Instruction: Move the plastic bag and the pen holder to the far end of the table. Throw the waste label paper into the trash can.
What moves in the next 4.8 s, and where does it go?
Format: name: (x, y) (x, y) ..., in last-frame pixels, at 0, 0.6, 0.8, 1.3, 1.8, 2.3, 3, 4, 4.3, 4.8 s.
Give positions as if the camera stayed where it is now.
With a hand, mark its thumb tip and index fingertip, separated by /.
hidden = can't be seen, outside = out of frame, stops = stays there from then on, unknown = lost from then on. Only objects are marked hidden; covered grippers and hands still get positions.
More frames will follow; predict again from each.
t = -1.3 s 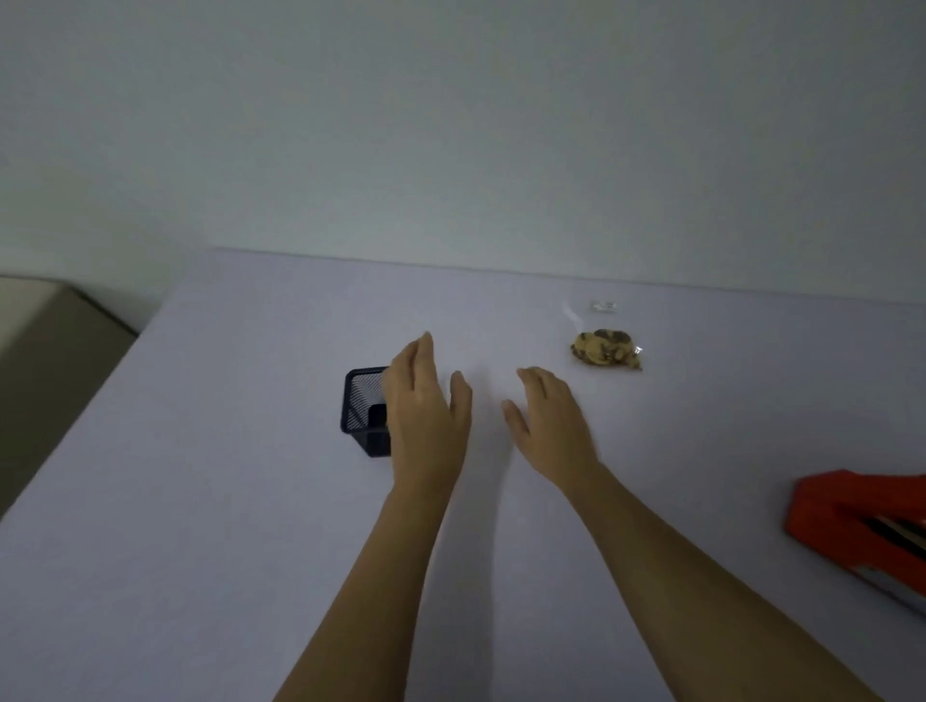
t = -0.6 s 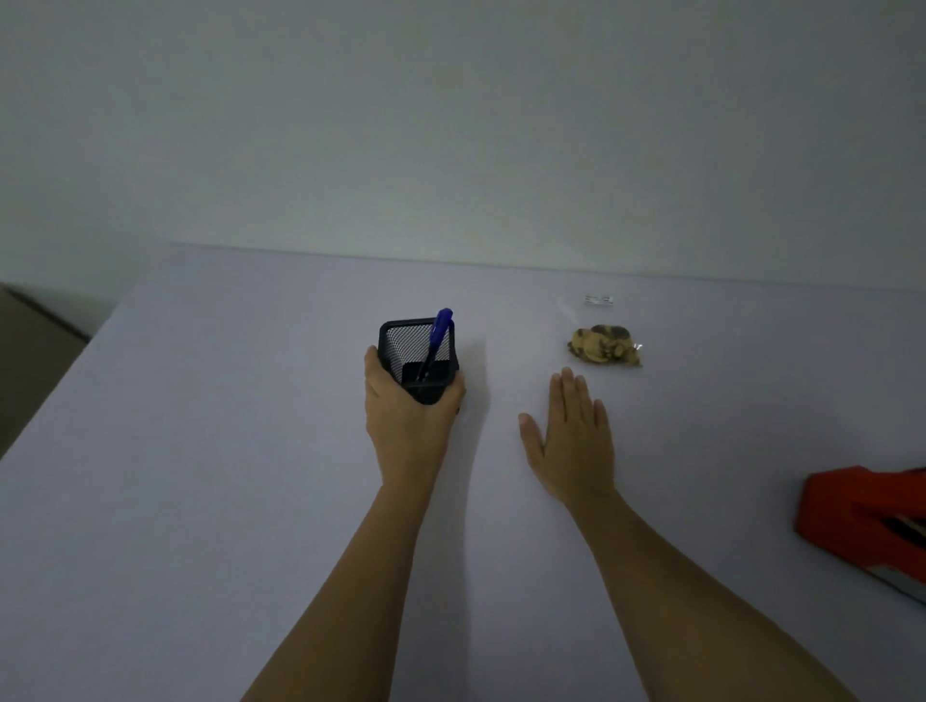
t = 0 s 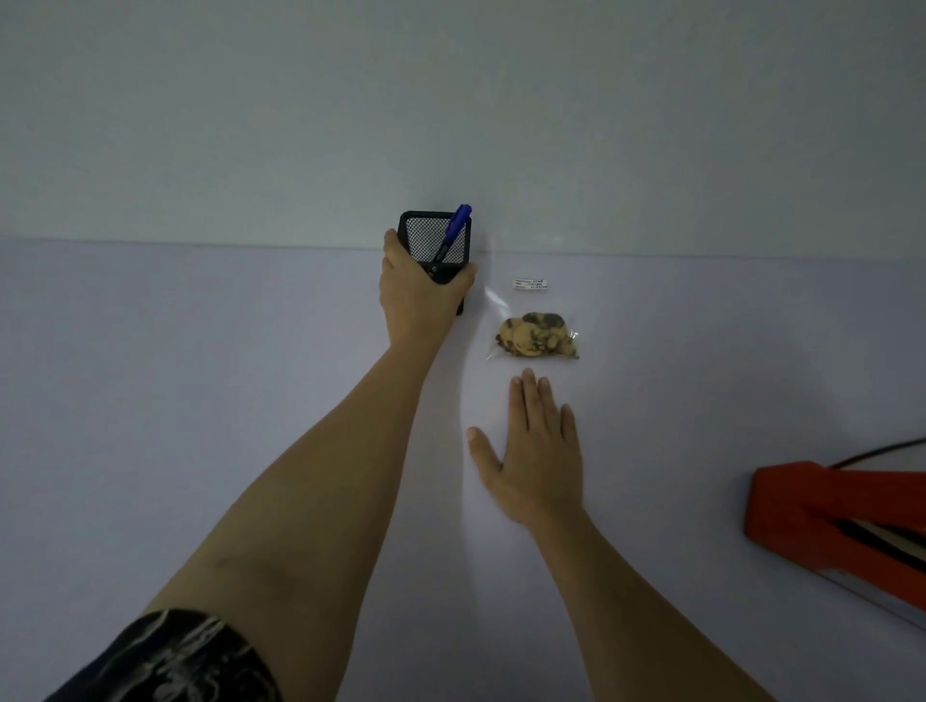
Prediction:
small white label paper: (277, 643) (277, 643) (277, 643) (277, 643) hidden hidden outside outside outside hidden
left hand: (475, 263)/(394, 229) (379, 305)/(326, 278) (288, 479)/(290, 456) (283, 677)/(271, 642) (282, 674)/(281, 632) (280, 683)/(279, 661) outside outside outside outside
right hand: (480, 427)/(525, 372) (479, 440)/(514, 385) (426, 530)/(457, 459) (332, 673)/(370, 576) (332, 676)/(368, 576) (335, 672)/(367, 575) outside outside outside outside

